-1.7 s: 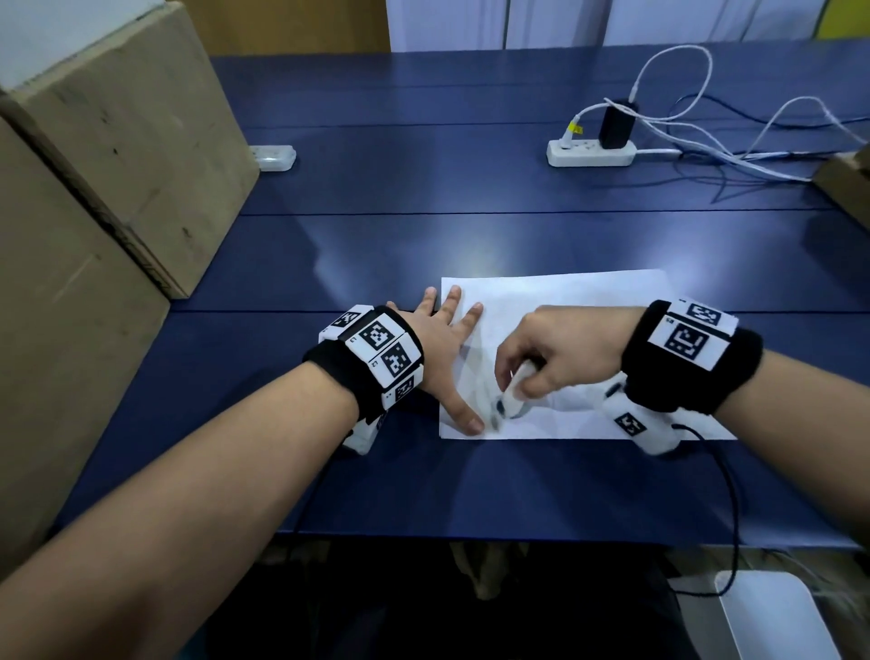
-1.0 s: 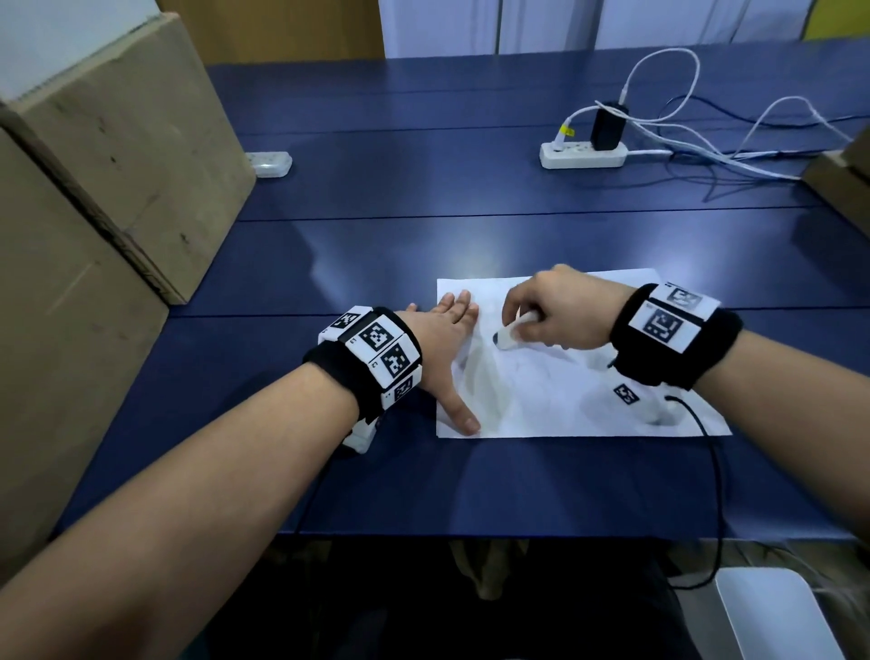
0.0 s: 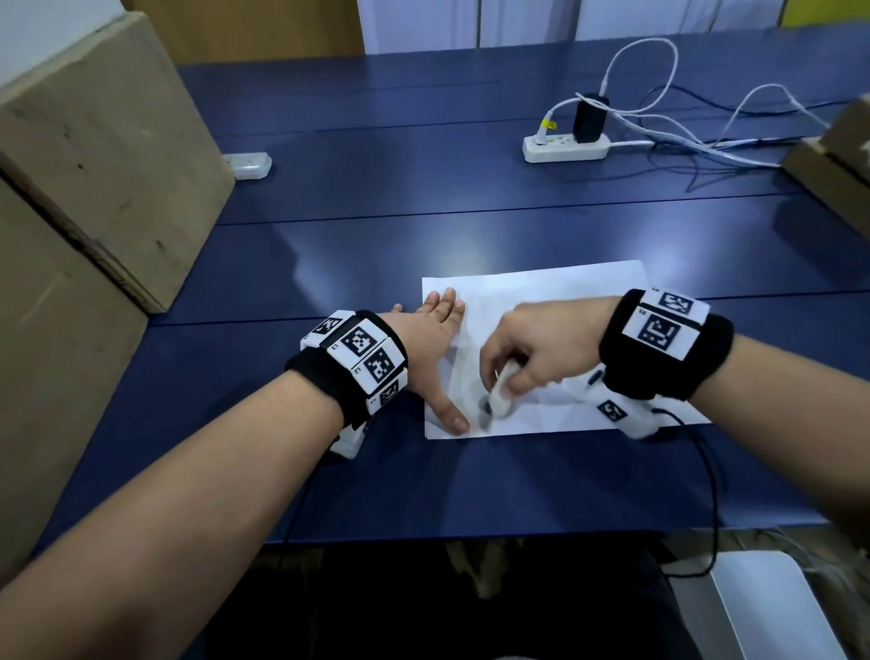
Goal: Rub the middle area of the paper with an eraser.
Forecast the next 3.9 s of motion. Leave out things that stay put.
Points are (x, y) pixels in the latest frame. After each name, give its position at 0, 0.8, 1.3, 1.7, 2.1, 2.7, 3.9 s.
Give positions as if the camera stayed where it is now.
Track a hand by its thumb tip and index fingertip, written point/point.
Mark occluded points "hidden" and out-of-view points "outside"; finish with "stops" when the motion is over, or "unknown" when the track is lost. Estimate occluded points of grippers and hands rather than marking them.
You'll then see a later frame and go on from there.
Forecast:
white eraser: (502, 392) (496, 346) (496, 372) (502, 334) (504, 332) (510, 396) (501, 334)
left hand: (461, 431)/(459, 298) (460, 430)/(458, 297) (461, 431)/(459, 297) (461, 430)/(459, 296) (461, 432)/(466, 299) (477, 424)/(470, 302) (472, 431)/(471, 301)
right hand: (500, 395)/(489, 389) (501, 348)/(492, 343) (500, 369)/(491, 364) (502, 338)/(497, 332) (504, 332)/(500, 329) (512, 393)/(499, 391) (505, 336)/(501, 332)

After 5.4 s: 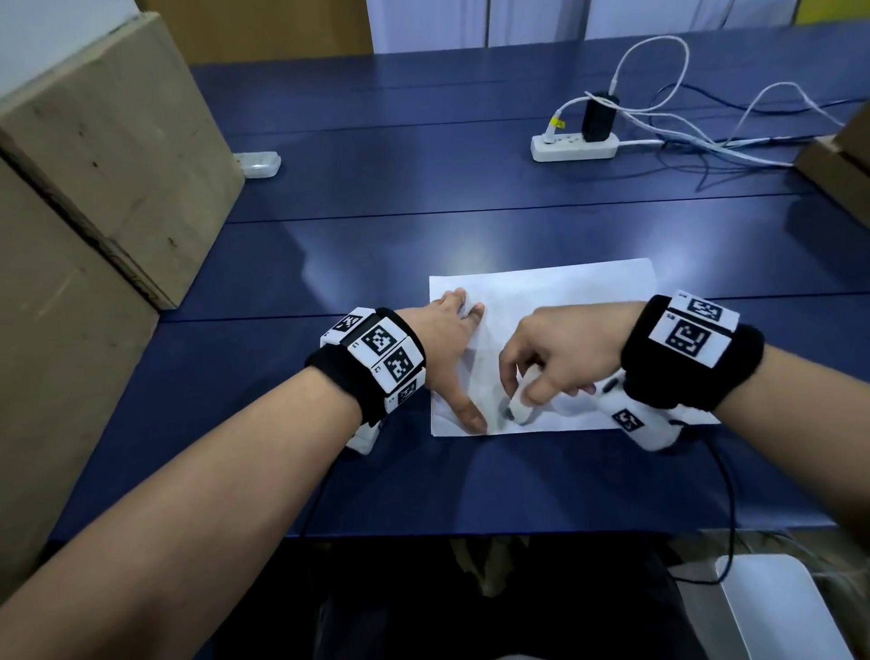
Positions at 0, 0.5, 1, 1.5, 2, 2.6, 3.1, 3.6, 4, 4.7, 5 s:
white eraser: (523, 399) (520, 394) (515, 376) (520, 354) (516, 345) (520, 342) (523, 388) (530, 392) (531, 385) (523, 324) (527, 381)
right hand: (522, 401)/(514, 396) (521, 390)/(514, 386) (517, 370)/(512, 367) (518, 355)/(518, 356) (513, 342)/(510, 345) (514, 341)/(513, 346) (516, 384)/(511, 385) (525, 390)/(522, 391) (525, 383)/(522, 385) (518, 320)/(518, 320) (521, 376)/(518, 375)

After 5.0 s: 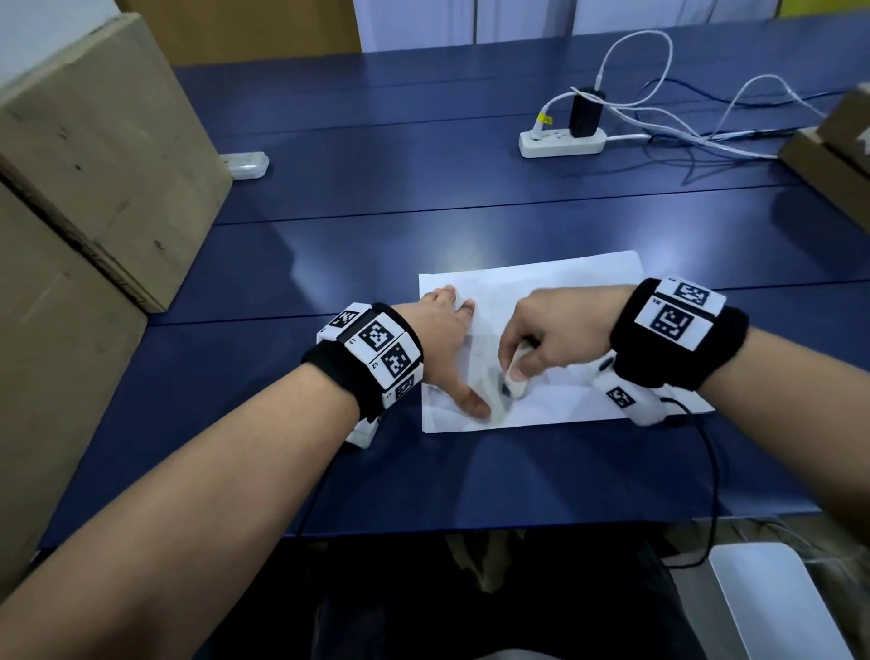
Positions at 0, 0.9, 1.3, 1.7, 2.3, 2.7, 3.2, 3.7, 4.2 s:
white eraser: (517, 376) (514, 375) (522, 387) (527, 394) (516, 358) (524, 387) (519, 366) (518, 345) (522, 333)
right hand: (511, 371)/(507, 370) (508, 372)/(505, 372) (516, 386)/(513, 386) (523, 393)/(518, 394) (512, 356)/(507, 355) (515, 386)/(511, 383) (514, 362)/(512, 361) (514, 343)/(515, 341) (517, 331)/(519, 331)

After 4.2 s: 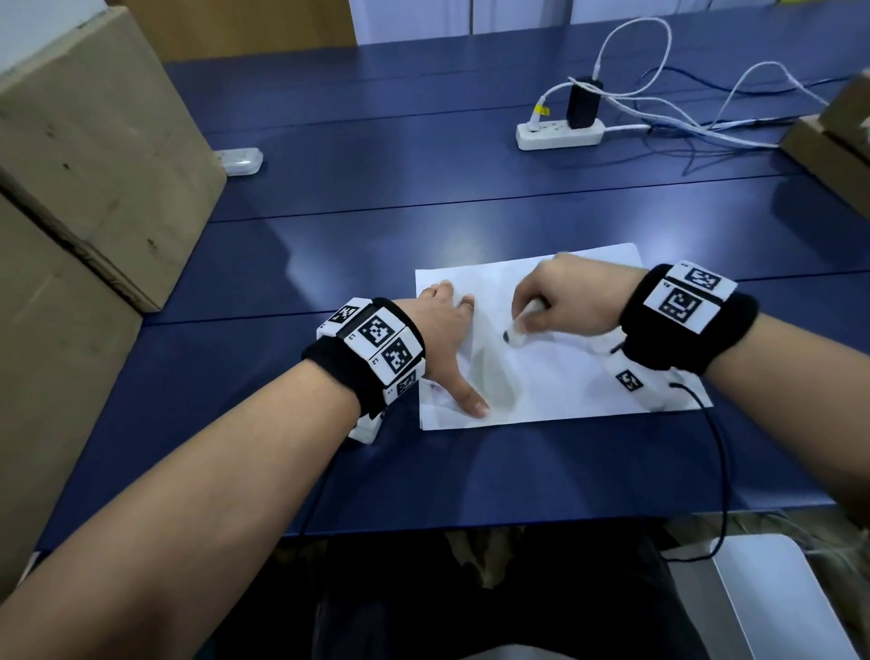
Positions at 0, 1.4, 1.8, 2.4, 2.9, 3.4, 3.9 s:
white eraser: (519, 328) (522, 316) (526, 316) (536, 370) (540, 391) (547, 383) (534, 347)
right hand: (514, 327)/(517, 327) (515, 317)/(523, 320) (520, 319)/(524, 319) (531, 368)/(533, 369) (534, 390)/(534, 390) (542, 380)/(543, 380) (529, 347)/(533, 347)

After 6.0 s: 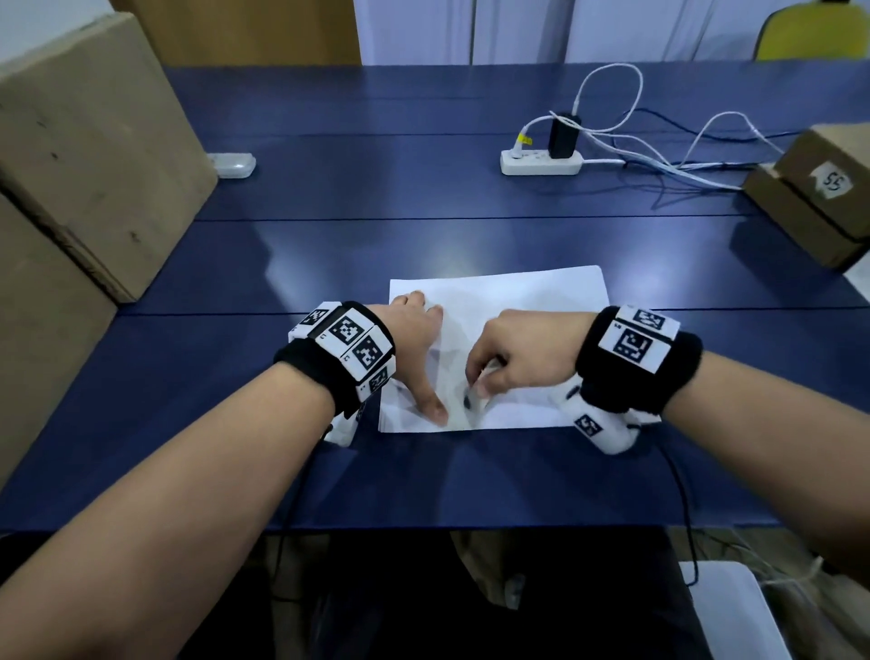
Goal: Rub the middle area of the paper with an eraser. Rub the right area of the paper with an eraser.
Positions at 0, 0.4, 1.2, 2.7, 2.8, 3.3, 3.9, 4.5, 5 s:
white eraser: (477, 392) (495, 397) (493, 390) (518, 288) (519, 321) (523, 330) (531, 282) (536, 311) (540, 336)
left hand: (441, 424)/(428, 317) (442, 425)/(429, 319) (442, 427)/(429, 323) (501, 367)/(480, 275) stops
right hand: (474, 391)/(477, 389) (492, 396)/(491, 395) (490, 386)/(488, 388) (517, 286)/(516, 287) (520, 316)/(518, 319) (523, 328)/(522, 331) (532, 282)/(533, 286) (536, 310)/(538, 314) (538, 339)/(538, 339)

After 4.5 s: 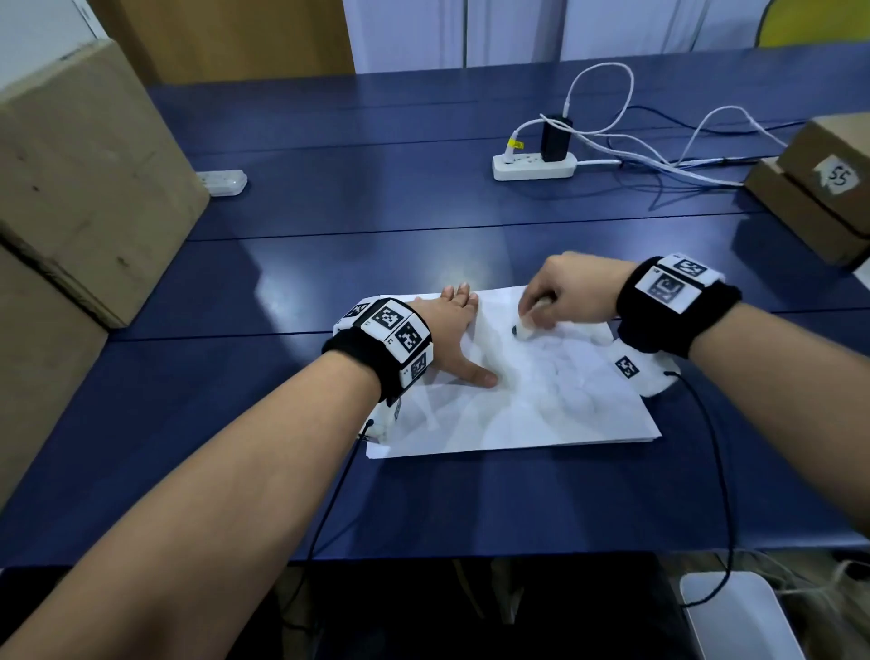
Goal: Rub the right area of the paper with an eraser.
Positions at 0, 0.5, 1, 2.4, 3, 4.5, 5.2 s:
white eraser: (527, 324) (532, 350) (527, 343) (530, 337) (531, 291) (541, 346) (538, 292)
left hand: (491, 383)/(469, 288) (491, 384)/(469, 289) (493, 385)/(471, 290) (492, 385)/(484, 292) (492, 385)/(485, 293) (491, 386)/(483, 292) (505, 376)/(495, 307)
right hand: (527, 323)/(529, 327) (529, 354)/(529, 354) (525, 344)/(526, 344) (533, 333)/(530, 334) (531, 289)/(530, 289) (538, 355)/(534, 352) (536, 290)/(534, 286)

